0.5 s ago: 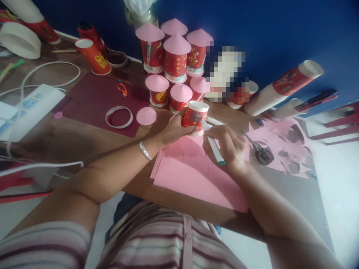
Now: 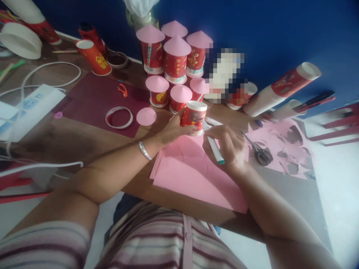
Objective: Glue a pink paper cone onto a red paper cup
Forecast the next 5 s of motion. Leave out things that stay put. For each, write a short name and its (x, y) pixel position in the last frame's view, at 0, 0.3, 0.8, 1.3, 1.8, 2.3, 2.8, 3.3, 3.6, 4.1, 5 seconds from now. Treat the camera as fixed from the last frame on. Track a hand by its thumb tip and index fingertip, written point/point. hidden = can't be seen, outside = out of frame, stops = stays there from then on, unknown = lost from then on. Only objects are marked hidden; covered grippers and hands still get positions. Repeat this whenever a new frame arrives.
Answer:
white marker with a teal end: (213, 145) (215, 145) (216, 146) (215, 145) (214, 145) (219, 146) (217, 145) (218, 146) (228, 135) (223, 126) (217, 126)
right hand: (209, 136)/(205, 136) (209, 136)/(206, 136) (210, 136)/(206, 136) (210, 136)/(206, 136) (210, 136)/(206, 136) (211, 136)/(208, 135) (211, 136)/(207, 135) (211, 136)/(208, 135) (218, 131)/(214, 129) (214, 126)/(213, 122) (201, 133)/(209, 120)

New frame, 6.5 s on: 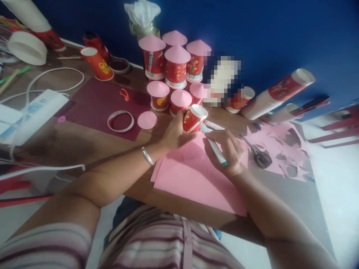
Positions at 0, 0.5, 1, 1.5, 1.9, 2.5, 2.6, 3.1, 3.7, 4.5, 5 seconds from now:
white marker with a teal end: (214, 145) (205, 145) (206, 144) (210, 143) (212, 143) (217, 143) (217, 143) (215, 143) (212, 149) (203, 146) (201, 148)
right hand: (207, 140)/(204, 136) (202, 142)/(197, 136) (203, 140)/(197, 135) (206, 140)/(201, 134) (208, 140)/(204, 134) (211, 138)/(208, 132) (212, 138)/(208, 132) (209, 139)/(206, 135) (205, 144)/(204, 142) (203, 142)/(197, 138) (201, 144)/(195, 141)

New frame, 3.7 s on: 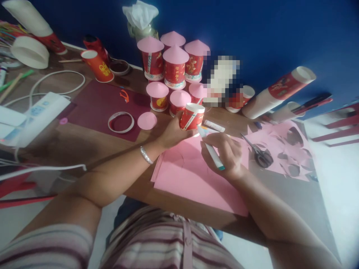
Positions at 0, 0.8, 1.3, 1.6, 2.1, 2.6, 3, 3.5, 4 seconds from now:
white marker with a teal end: (211, 149) (202, 146) (200, 148) (200, 148) (202, 148) (206, 145) (207, 144) (209, 145) (211, 144)
right hand: (205, 144)/(202, 142) (202, 142)/(196, 138) (201, 144)/(194, 141) (200, 144)/(193, 141) (202, 143)/(196, 140) (204, 142)/(199, 138) (206, 141)/(201, 138) (206, 140)/(202, 137) (208, 140)/(204, 137)

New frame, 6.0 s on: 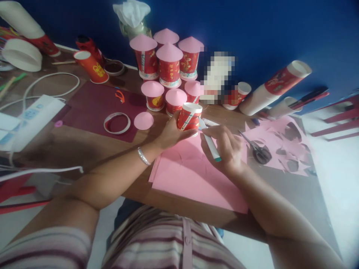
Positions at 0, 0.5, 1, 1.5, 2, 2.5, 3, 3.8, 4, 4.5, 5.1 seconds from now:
white marker with a teal end: (210, 142) (204, 146) (206, 147) (206, 145) (201, 149) (207, 144) (200, 149) (204, 147) (204, 146) (200, 149) (203, 147)
right hand: (205, 136)/(201, 132) (200, 142)/(195, 138) (202, 141)/(197, 137) (203, 141)/(197, 136) (198, 144)/(193, 140) (204, 140)/(198, 135) (198, 144)/(192, 140) (202, 142)/(195, 137) (202, 141)/(196, 137) (198, 144)/(191, 140) (200, 143)/(194, 138)

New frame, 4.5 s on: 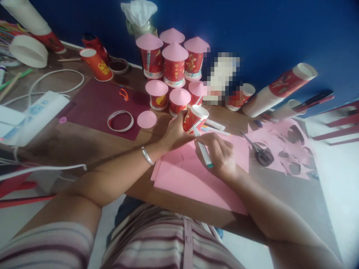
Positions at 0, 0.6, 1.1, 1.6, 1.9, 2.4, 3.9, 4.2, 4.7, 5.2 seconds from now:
white marker with a teal end: (203, 149) (206, 147) (204, 147) (203, 149) (206, 147) (204, 147) (212, 146) stops
left hand: (203, 134)/(191, 116) (199, 133)/(191, 118) (200, 133)/(191, 118) (196, 133)/(192, 119) (196, 133)/(192, 119) (197, 134)/(194, 119) (201, 129)/(198, 117) (202, 130)/(198, 117) (202, 131)/(200, 116) (202, 130)/(197, 119)
right hand: (201, 144)/(195, 139) (203, 143)/(198, 138) (202, 143)/(195, 139) (201, 144)/(195, 140) (203, 142)/(198, 138) (202, 143)/(196, 139) (207, 141)/(203, 136) stops

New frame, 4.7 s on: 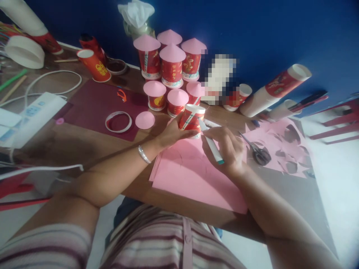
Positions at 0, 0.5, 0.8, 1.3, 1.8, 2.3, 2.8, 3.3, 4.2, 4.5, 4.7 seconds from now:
white marker with a teal end: (211, 144) (211, 144) (209, 147) (209, 146) (208, 145) (206, 149) stops
right hand: (207, 139)/(202, 133) (206, 139)/(202, 134) (205, 142)/(201, 137) (204, 140)/(200, 137) (205, 140)/(201, 137) (204, 143)/(199, 140) (204, 142)/(198, 138) (206, 142)/(197, 139) (202, 144)/(194, 140) (204, 143)/(198, 140) (204, 142)/(197, 140)

